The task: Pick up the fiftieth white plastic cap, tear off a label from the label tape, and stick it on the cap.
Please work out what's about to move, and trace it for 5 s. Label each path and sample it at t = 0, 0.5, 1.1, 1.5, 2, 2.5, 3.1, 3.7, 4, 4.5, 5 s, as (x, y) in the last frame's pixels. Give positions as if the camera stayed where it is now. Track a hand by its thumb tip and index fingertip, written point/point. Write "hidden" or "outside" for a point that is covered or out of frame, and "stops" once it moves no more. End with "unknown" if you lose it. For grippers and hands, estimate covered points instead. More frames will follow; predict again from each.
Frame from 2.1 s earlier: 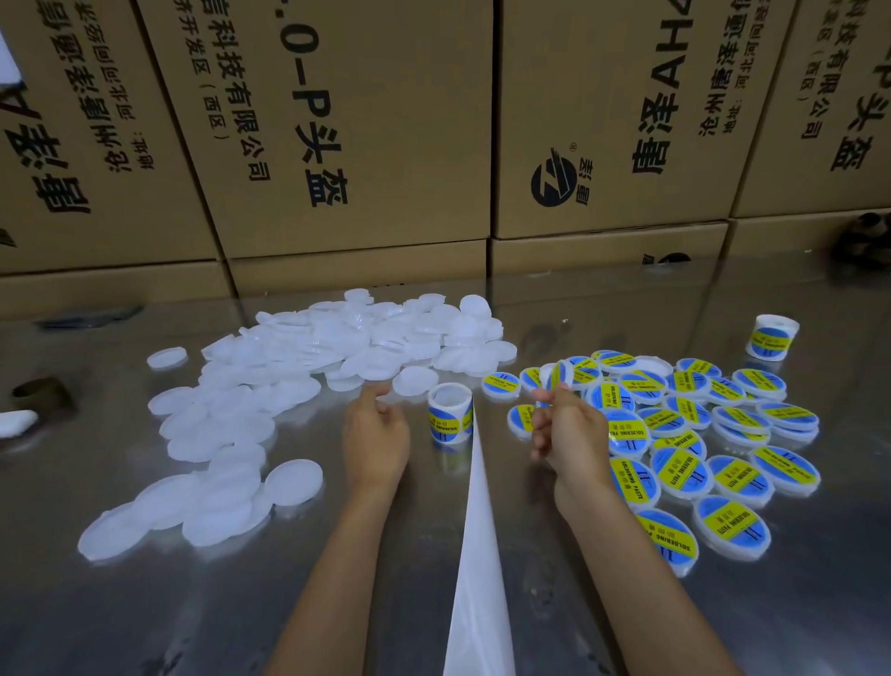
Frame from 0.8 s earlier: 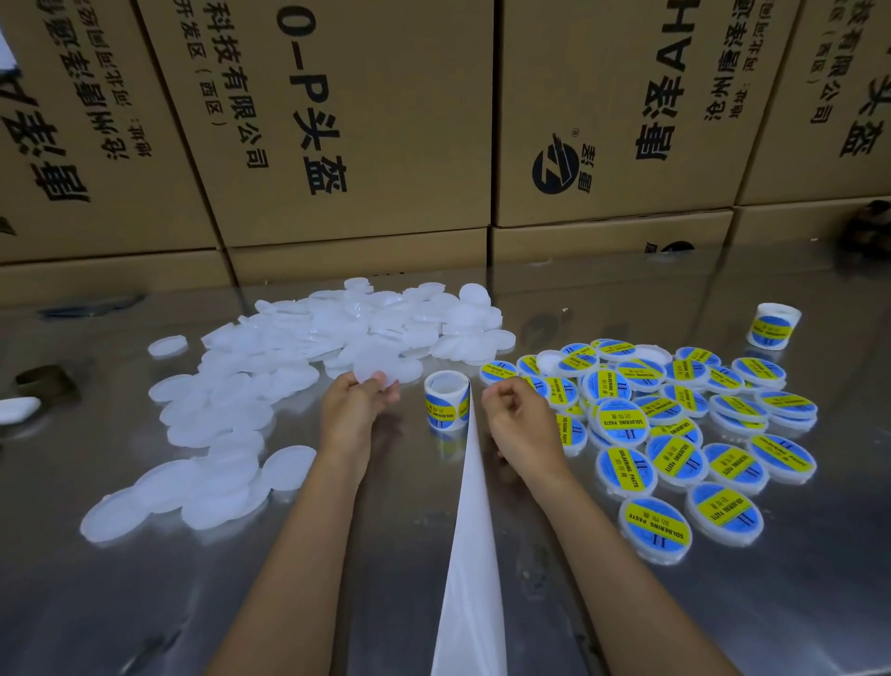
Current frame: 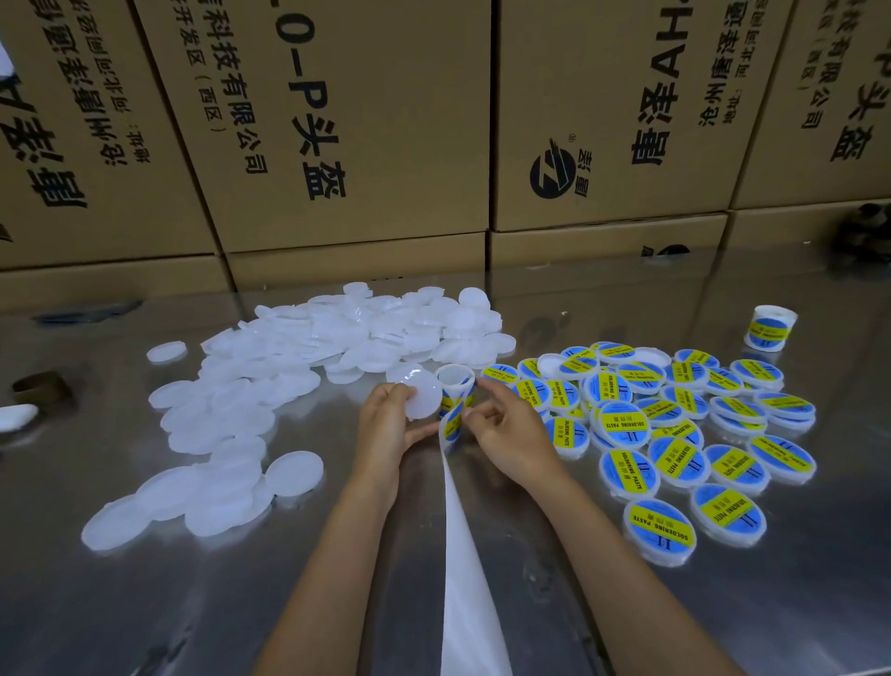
white plastic cap: (422, 394) (435, 390) (436, 390) (430, 379) (444, 381) (429, 380) (461, 378) (471, 381) (474, 382) (478, 384) (477, 377)
label tape roll with white backing strip: (454, 394) (456, 394) (458, 396) (454, 402) (456, 413) (448, 412) stops
round blue and yellow label: (452, 420) (452, 424) (455, 425) (454, 425) (453, 429) (480, 429) (480, 378) (474, 382) (476, 382) (479, 385) (476, 377)
left hand: (411, 393)/(418, 392) (424, 393)/(429, 393) (427, 392)/(436, 391) (424, 385)/(432, 380) (435, 381)/(440, 378) (420, 381)/(426, 379) (452, 378)/(454, 345) (441, 378)/(468, 349) (453, 377)/(473, 350) (465, 383)/(480, 356) (452, 365)/(473, 346)
right hand: (466, 408)/(473, 377) (450, 420)/(474, 396) (455, 417)/(470, 409) (455, 420)/(481, 423) (455, 427)/(474, 430) (478, 424)/(492, 429) (484, 378)/(497, 371) (475, 382)/(498, 379) (476, 380)/(499, 379) (469, 384)/(497, 385) (448, 384)/(488, 399)

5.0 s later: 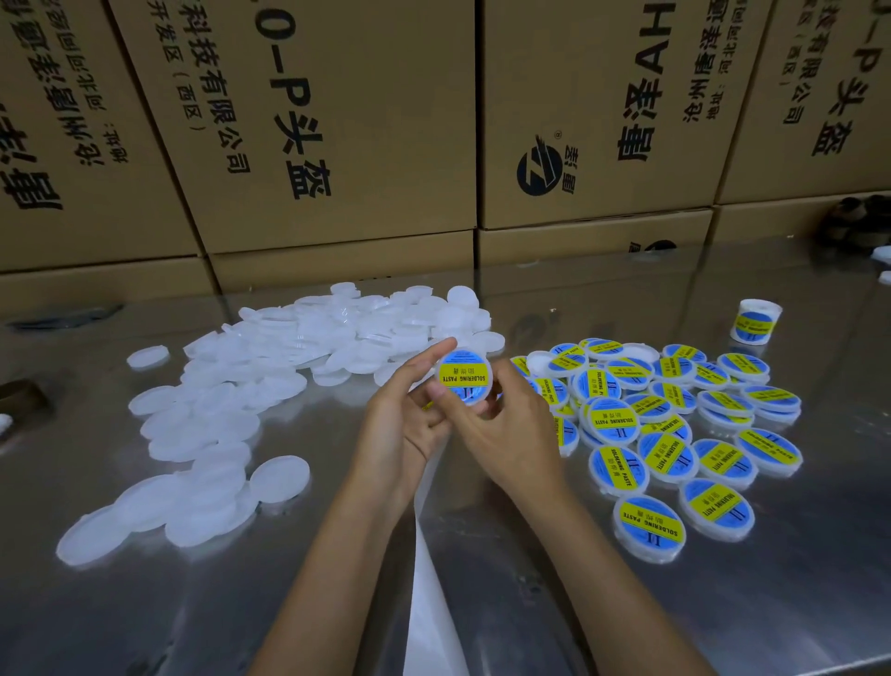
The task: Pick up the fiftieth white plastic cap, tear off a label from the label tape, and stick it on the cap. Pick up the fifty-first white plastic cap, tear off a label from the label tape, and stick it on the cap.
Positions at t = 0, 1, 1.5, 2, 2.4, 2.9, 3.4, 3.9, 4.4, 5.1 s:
white plastic cap: (464, 376) (452, 380) (447, 392) (466, 401) (450, 389) (459, 395) (459, 382) (516, 395) stops
round blue and yellow label: (464, 376) (452, 380) (447, 392) (466, 401) (450, 389) (459, 395) (459, 382) (516, 395) stops
left hand: (438, 365)/(459, 345) (458, 394)/(441, 356) (427, 367)/(418, 386) (465, 395)/(455, 377) (427, 366)/(429, 369) (457, 394)/(447, 371) (430, 376)/(437, 361) (395, 393)/(401, 376) (366, 418)/(367, 392) (373, 371)/(381, 373)
right hand: (434, 385)/(476, 399) (465, 375)/(483, 405) (430, 398)/(457, 404) (481, 364)/(477, 402) (450, 383)/(479, 421) (479, 362)/(467, 406) (458, 379)/(492, 428) (530, 391)/(529, 389) (501, 393)/(477, 398) (470, 400)/(466, 397)

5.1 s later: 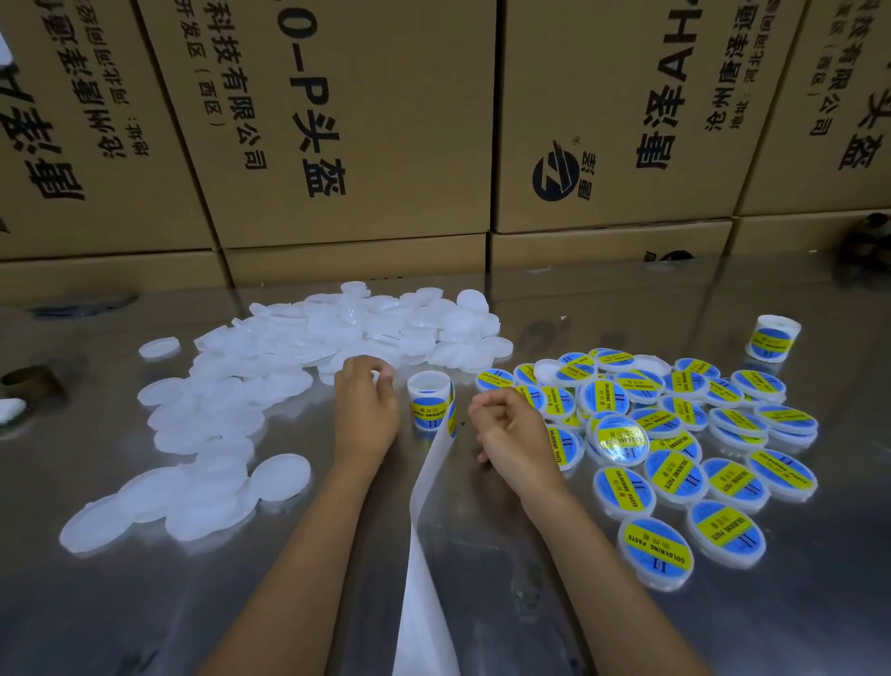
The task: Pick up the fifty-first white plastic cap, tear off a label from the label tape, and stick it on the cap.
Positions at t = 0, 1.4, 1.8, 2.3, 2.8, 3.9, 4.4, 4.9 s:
white plastic cap: (380, 376) (430, 389) (427, 390) (423, 391) (439, 372) (462, 381) (470, 385) (451, 395)
label tape roll with white backing strip: (430, 401) (431, 436) (425, 442) (427, 424) (432, 445) stops
round blue and yellow label: (452, 415) (451, 429) (449, 433) (461, 436) (469, 386) (464, 382) (470, 385) (451, 395)
left hand: (379, 372)/(386, 375) (429, 374)/(428, 385) (428, 376)/(425, 389) (422, 377)/(419, 392) (430, 376)/(437, 339) (449, 382)/(462, 348) (459, 384)/(470, 353) (437, 375)/(435, 378)
right hand: (475, 407)/(471, 403) (434, 430)/(457, 421) (432, 431)/(469, 429) (462, 430)/(474, 436) (467, 384)/(486, 385) (459, 382)/(499, 380) (497, 370)/(494, 413) (436, 399)/(472, 416)

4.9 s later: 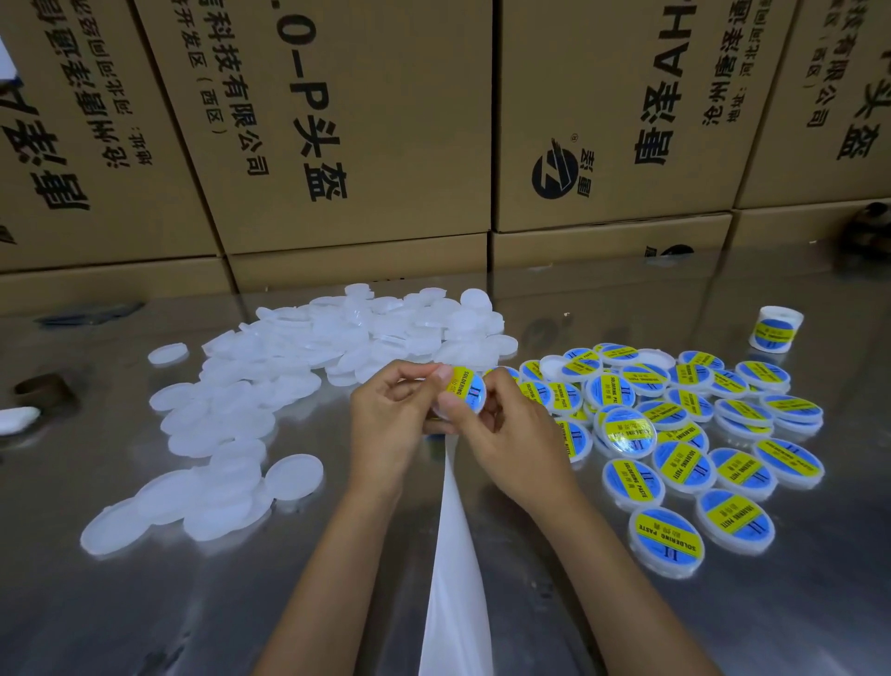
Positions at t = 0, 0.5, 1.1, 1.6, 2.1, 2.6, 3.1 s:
white plastic cap: (461, 392) (488, 396) (458, 396) (481, 404) (459, 395) (475, 385) (505, 370)
round blue and yellow label: (461, 392) (488, 396) (458, 396) (481, 404) (459, 395) (475, 385) (505, 370)
left hand: (446, 372)/(444, 375) (494, 427)/(487, 366) (440, 371)/(452, 373) (483, 420)/(482, 370) (444, 370)/(448, 374) (467, 392)/(466, 358) (400, 366)/(417, 353)
right hand: (447, 396)/(481, 412) (511, 366)/(511, 409) (454, 392)/(485, 424) (504, 366)/(506, 419) (460, 386)/(485, 439) (497, 371)/(501, 425) (504, 376)/(499, 415)

